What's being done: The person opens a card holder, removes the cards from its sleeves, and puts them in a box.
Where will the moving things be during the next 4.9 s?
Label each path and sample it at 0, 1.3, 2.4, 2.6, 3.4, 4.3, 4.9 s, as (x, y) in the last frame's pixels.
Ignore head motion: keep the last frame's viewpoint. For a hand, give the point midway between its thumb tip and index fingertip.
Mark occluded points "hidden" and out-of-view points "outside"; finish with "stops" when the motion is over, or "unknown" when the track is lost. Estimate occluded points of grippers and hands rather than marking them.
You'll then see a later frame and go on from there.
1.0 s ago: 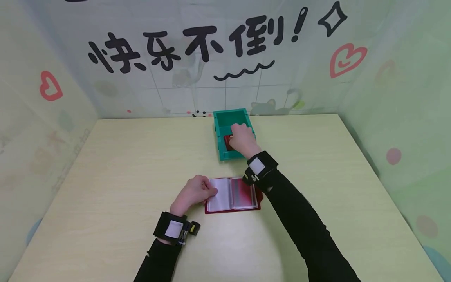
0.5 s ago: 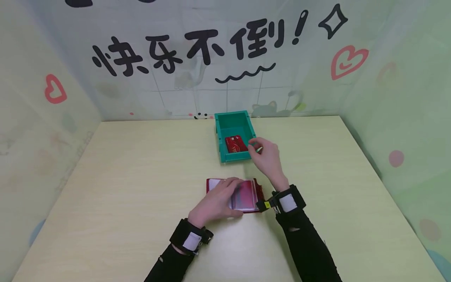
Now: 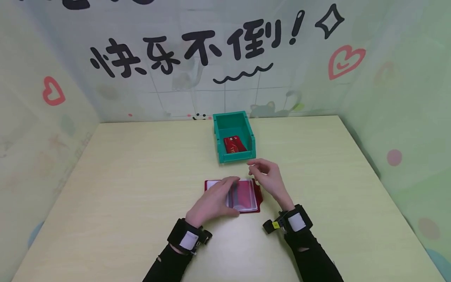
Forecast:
red VIP card: (243, 194) (220, 188) (220, 193) (221, 193) (221, 192) (223, 192) (238, 187)
left hand: (236, 193) (212, 175) (211, 193) (211, 192) (210, 191) stops
right hand: (246, 164) (234, 183) (225, 191) (225, 191) (226, 189) (227, 188) (240, 181)

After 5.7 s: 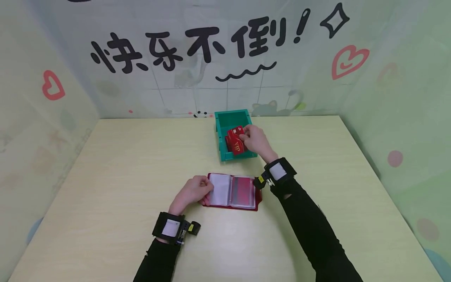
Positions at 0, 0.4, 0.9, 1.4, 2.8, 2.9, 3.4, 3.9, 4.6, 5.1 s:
red VIP card: (243, 192) (243, 192) (243, 192) (243, 192) (243, 192) (243, 192) (239, 189) (222, 189) stops
left hand: (209, 187) (209, 188) (210, 188) (210, 187) (235, 190) (236, 191) (233, 187) (213, 178) (212, 188) (211, 188)
right hand: (238, 135) (233, 128) (230, 137) (229, 140) (249, 167) (249, 168) (247, 175) (228, 185) stops

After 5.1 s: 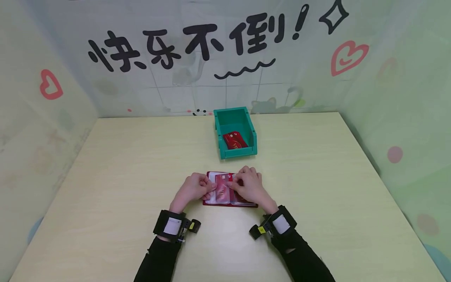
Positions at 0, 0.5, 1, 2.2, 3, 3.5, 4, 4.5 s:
red VIP card: (224, 188) (232, 187) (242, 176) (235, 136) (231, 141) stops
left hand: (211, 186) (211, 186) (212, 187) (212, 187) (212, 187) (226, 182) (231, 183) (231, 185)
right hand: (228, 185) (234, 182) (243, 170) (236, 134) (235, 138) (237, 150) (241, 176) (241, 178)

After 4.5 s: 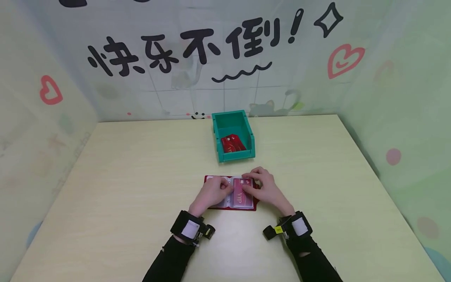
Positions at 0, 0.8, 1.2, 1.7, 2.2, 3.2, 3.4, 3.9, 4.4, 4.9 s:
red VIP card: (243, 193) (243, 193) (243, 193) (243, 193) (243, 193) (240, 191) (239, 192) (226, 189) (229, 150) (240, 143)
left hand: (228, 188) (229, 188) (229, 188) (229, 189) (227, 189) (226, 187) (228, 190) (220, 181) (223, 141) (235, 133)

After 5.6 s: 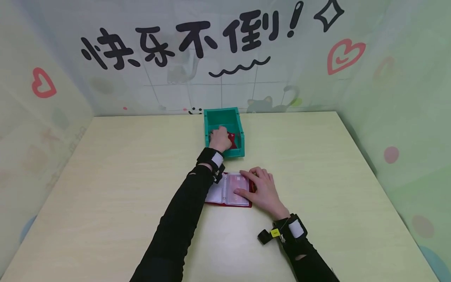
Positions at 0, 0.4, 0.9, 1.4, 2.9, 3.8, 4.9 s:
left hand: (225, 137) (225, 134) (219, 133) (226, 175) (223, 183) stops

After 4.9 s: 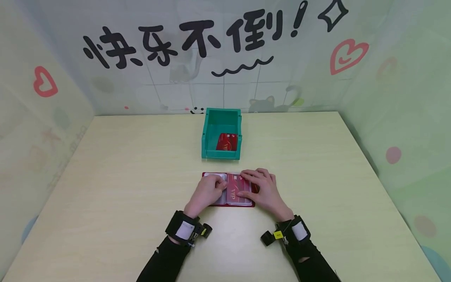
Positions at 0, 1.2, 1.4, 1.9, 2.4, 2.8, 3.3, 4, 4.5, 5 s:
red VIP card: (237, 189) (234, 188) (229, 187) (222, 147) (228, 139) stops
left hand: (224, 185) (222, 185) (220, 185) (213, 138) (224, 139) (229, 146) (231, 169) (221, 180) (226, 181) (226, 182)

